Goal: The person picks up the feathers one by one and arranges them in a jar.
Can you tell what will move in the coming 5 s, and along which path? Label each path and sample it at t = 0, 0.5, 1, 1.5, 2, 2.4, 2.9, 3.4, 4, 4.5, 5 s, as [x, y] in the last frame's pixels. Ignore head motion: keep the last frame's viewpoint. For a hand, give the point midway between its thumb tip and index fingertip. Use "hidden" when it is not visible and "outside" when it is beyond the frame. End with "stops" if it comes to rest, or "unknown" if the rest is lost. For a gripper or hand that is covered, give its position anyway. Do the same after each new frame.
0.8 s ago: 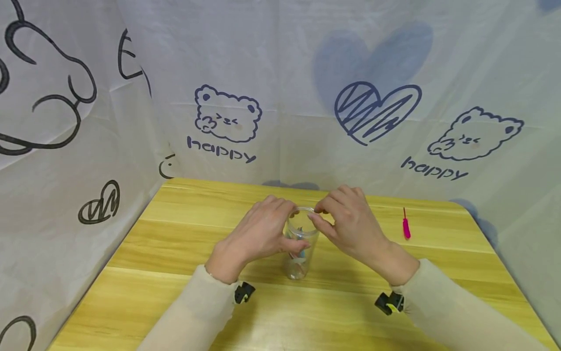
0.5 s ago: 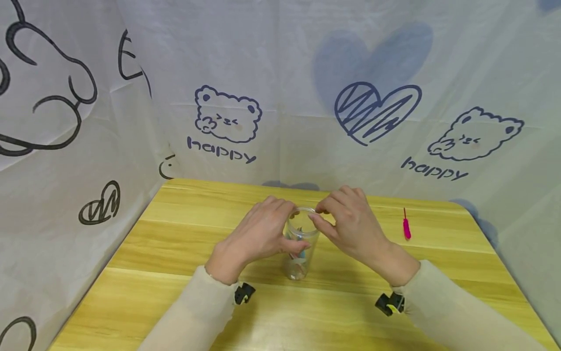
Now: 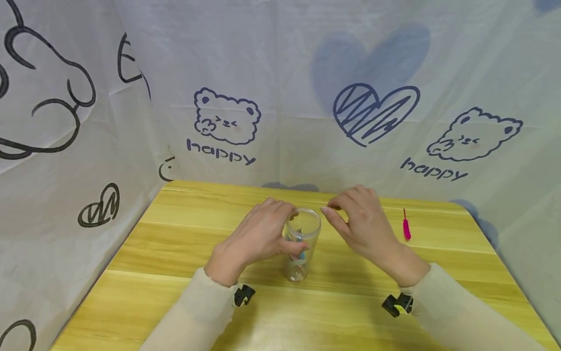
bright pink feather: [407, 228] [407, 228] [406, 225] [406, 223] [401, 228] [372, 236] [361, 239] [360, 242] [356, 249] [354, 248] [352, 247]
right hand: [322, 209] [347, 209] [373, 212] [386, 226] [381, 237] [359, 246] [363, 232] [366, 243] [365, 245] [359, 247] [357, 247]

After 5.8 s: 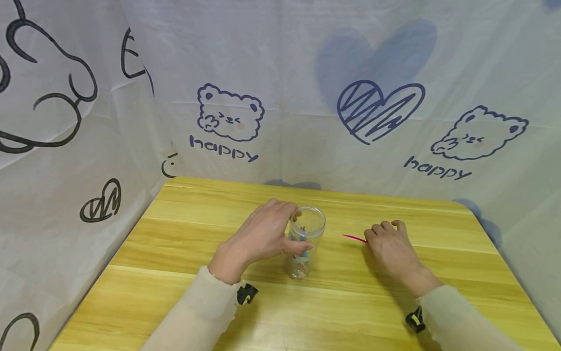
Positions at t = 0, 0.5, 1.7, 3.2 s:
bright pink feather: [358, 239] [354, 230] [324, 187] [307, 243]
right hand: [366, 237] [358, 228] [322, 198] [315, 212]

